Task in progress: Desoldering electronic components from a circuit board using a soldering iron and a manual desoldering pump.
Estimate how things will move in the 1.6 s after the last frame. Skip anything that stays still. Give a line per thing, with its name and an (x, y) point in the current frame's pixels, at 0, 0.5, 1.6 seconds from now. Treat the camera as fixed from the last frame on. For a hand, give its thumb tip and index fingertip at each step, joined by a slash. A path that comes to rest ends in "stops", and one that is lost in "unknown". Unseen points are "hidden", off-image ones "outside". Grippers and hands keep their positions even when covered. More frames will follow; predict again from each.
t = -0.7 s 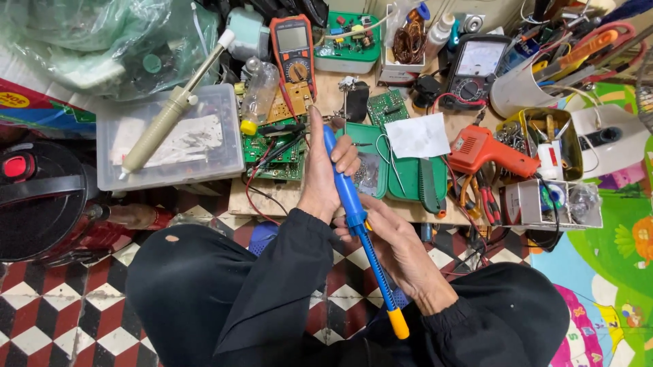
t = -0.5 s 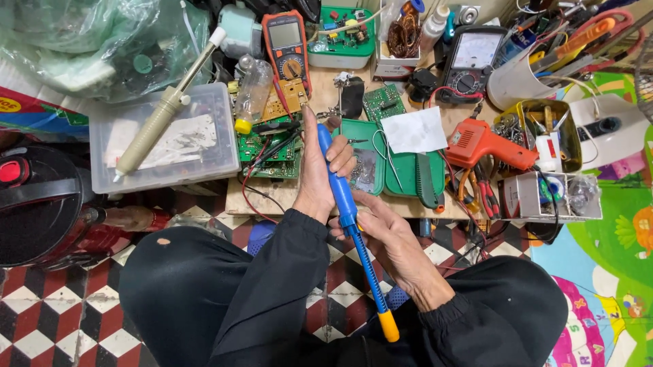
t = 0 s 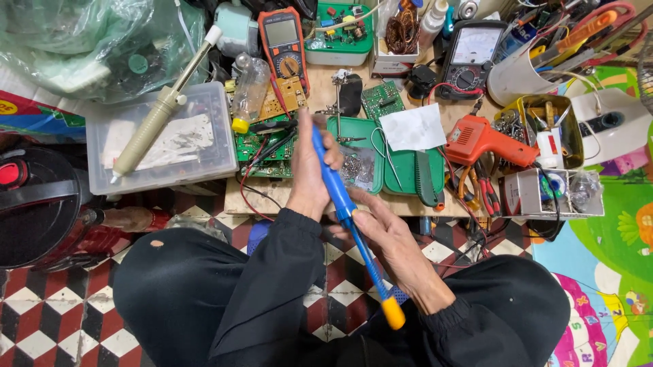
blue desoldering pump with yellow plunger: (345, 211) (345, 208) (347, 225)
left hand: (297, 111)/(323, 119) (283, 129)/(296, 139) (292, 124)/(326, 123)
right hand: (357, 213)/(350, 191) (387, 197)/(361, 189) (362, 217)/(344, 199)

